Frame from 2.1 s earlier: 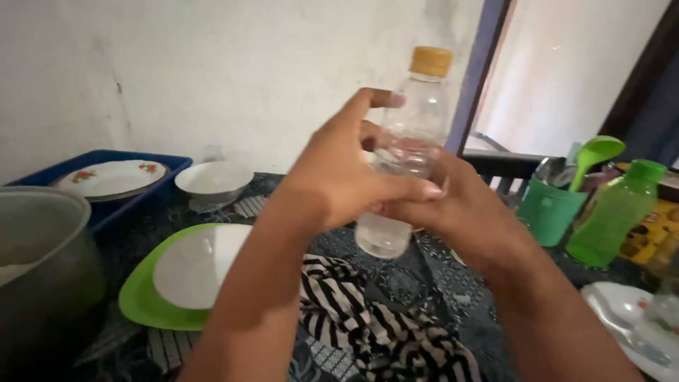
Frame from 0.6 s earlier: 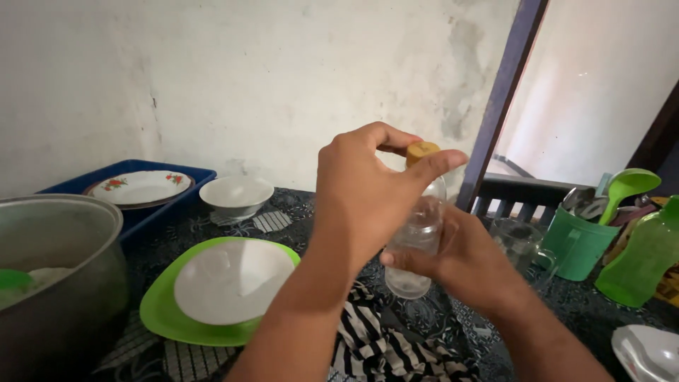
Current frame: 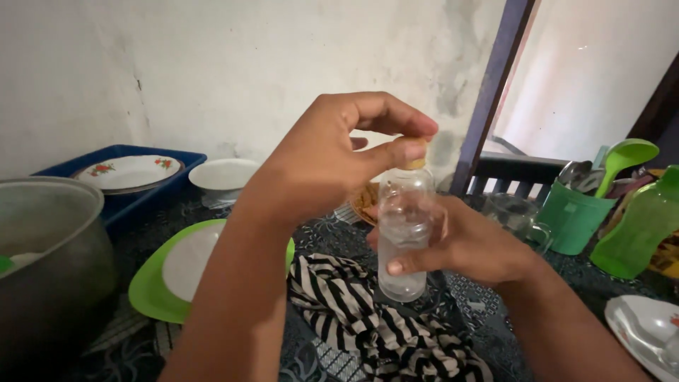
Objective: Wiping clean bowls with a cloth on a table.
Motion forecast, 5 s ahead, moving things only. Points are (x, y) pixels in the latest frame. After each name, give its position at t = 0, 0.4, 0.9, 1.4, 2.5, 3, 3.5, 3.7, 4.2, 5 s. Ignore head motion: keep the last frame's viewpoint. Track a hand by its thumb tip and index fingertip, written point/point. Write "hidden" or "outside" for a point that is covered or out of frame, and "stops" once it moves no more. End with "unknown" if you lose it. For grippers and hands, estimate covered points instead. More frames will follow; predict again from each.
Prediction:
clear plastic bottle: (405, 228) (402, 221) (398, 215) (386, 214) hidden hidden (400, 246) (404, 216) (403, 171) (394, 219)
yellow bottle cap: (414, 152) (411, 144) (396, 133) hidden (127, 30) (53, 2) (148, 47) (151, 41) (149, 39) (198, 41)
left hand: (424, 152)/(428, 135) (423, 143)/(423, 125) (431, 132)/(399, 108) (346, 77)/(318, 83) outside/(103, 16) outside outside/(125, 27) outside/(128, 22) outside/(128, 20) outside/(184, 16)
right hand: (392, 268)/(373, 217) (385, 256)/(377, 215) (376, 244)/(378, 207) (357, 255)/(364, 203) unknown

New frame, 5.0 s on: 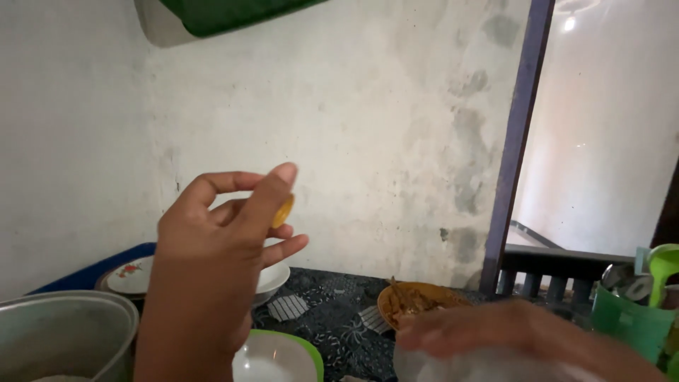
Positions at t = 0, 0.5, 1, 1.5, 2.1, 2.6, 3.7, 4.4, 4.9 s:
clear plastic bottle: (456, 363) (446, 298) (434, 334) (430, 340) (428, 348) (427, 355) outside (657, 362) (658, 358)
yellow bottle cap: (282, 209) hidden hidden hidden (414, 268) (416, 272) (664, 204) (676, 302) (673, 300)
left hand: (289, 173)/(270, 186) (402, 209)/(366, 189) (408, 225)/(376, 200) (416, 245)/(391, 217) (429, 248)/(398, 202) (439, 251)/(391, 214) (411, 221)/(378, 194) (402, 224)/(375, 200) (388, 211)/(401, 227)
right hand: (509, 338)/(493, 283) outside/(418, 327) outside/(414, 318) outside/(420, 340) outside/(404, 335) outside/(406, 339) (627, 308)/(673, 273) (625, 361)/(660, 352) (669, 282)/outside

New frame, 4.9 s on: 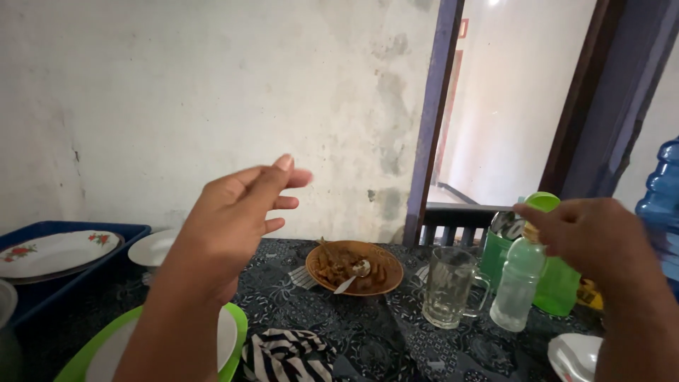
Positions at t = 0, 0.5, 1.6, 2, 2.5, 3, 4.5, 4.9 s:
clear glass mug: (449, 286) (446, 288) (318, 305) (348, 306) (315, 312) stops
white ceramic bowl: (154, 250) (154, 250) (154, 250) (154, 250) (154, 250) (153, 240) (38, 281) (49, 306)
left hand: (284, 162)/(304, 180) (283, 169)/(300, 172) (241, 173)/(245, 175) (212, 178)/(205, 166) (177, 216)/(173, 231) (172, 239)/(164, 243) (185, 283)/(146, 268) (170, 279)/(161, 260)
right hand: (527, 218)/(559, 238) (472, 283)/(478, 281) (356, 283)/(362, 299) (390, 285)/(397, 304) (402, 268)/(413, 244) (416, 274)/(421, 243) (317, 277)/(338, 285) (336, 317)/(341, 305)

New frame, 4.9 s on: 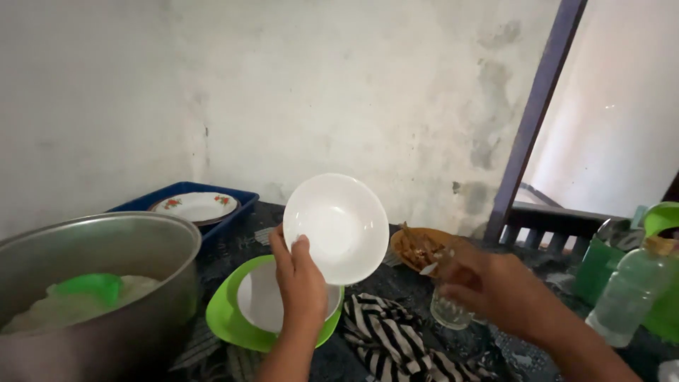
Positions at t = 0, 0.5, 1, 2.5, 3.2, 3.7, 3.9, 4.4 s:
white ceramic bowl: (335, 229) (362, 234) (360, 262) (382, 248) (360, 233) (392, 259) (379, 250) (384, 268)
black and white striped cloth: (401, 344) (401, 344) (401, 344) (412, 307) (382, 319) (407, 322) (392, 320) (424, 319)
left hand: (300, 236)/(290, 220) (284, 242)/(261, 230) (280, 246)/(265, 226) (352, 247)/(351, 214) (325, 239)/(318, 201) (356, 245)/(367, 213) (346, 244)/(356, 214) (355, 249)/(365, 221)
right hand: (439, 296)/(443, 286) (455, 307)/(458, 310) (438, 309)/(457, 313) (404, 239)/(410, 220) (361, 300)/(344, 270) (380, 260)/(372, 228) (367, 295)/(355, 263) (416, 246)/(414, 220)

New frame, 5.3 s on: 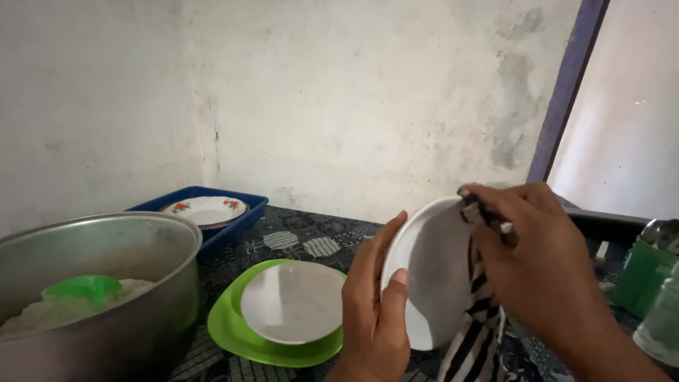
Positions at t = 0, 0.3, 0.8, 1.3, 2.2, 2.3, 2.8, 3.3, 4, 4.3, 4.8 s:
white ceramic bowl: (435, 272) (425, 275) (388, 237) (388, 235) (410, 258) (409, 259) (412, 248) (410, 272) (350, 226) (356, 228) (390, 247)
black and white striped cloth: (480, 313) (457, 323) (444, 314) (462, 289) (464, 337) (474, 317) (415, 314) (457, 347) outside (436, 372) (468, 342)
left hand: (399, 263)/(399, 220) (397, 267)/(402, 217) (350, 252)/(338, 201) (322, 234)/(331, 202) (347, 232)/(371, 217) (345, 233)/(370, 219) (345, 233)/(372, 212) (371, 236)/(382, 215) (299, 237)/(300, 197) (301, 242)/(306, 200) (330, 228)/(338, 199)
right hand: (474, 229)/(473, 190) (447, 245)/(426, 202) (437, 255)/(438, 243) (455, 249)/(455, 215) (448, 324)/(423, 322) (467, 269)/(447, 252) (388, 303)/(372, 269) (442, 261)/(416, 225) (423, 324)/(375, 309) (428, 282)/(399, 248) (468, 224)/(446, 200)

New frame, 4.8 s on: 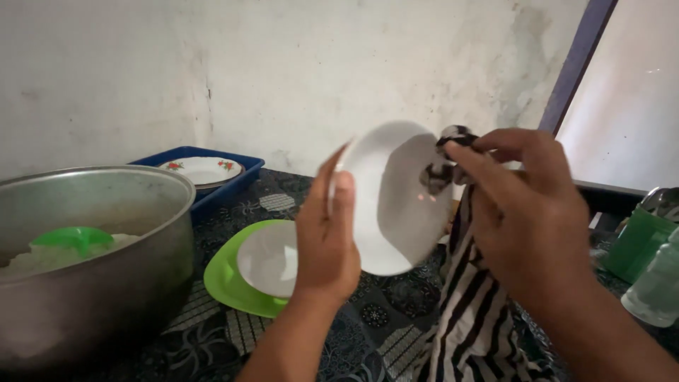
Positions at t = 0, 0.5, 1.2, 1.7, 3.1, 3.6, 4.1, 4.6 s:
white ceramic bowl: (393, 197) (362, 186) (436, 234) (402, 213) (404, 199) (399, 197) (400, 192) (396, 188)
black and white striped cloth: (469, 292) (452, 337) (475, 331) (473, 333) (443, 329) (439, 328) (442, 323) (443, 339)
left hand: (331, 173)/(340, 148) (316, 185)/(319, 151) (397, 202)/(413, 179) (353, 183)/(365, 169) (364, 193)/(364, 155) (359, 193)/(357, 152) (360, 192)/(357, 151) (354, 192)/(352, 151)
right hand: (478, 174)/(457, 147) (428, 257)/(392, 229) (447, 198)/(462, 169) (452, 267)/(439, 275) (418, 258)/(387, 241) (416, 254)/(382, 234) (426, 246)/(388, 225) (402, 265)/(365, 232)

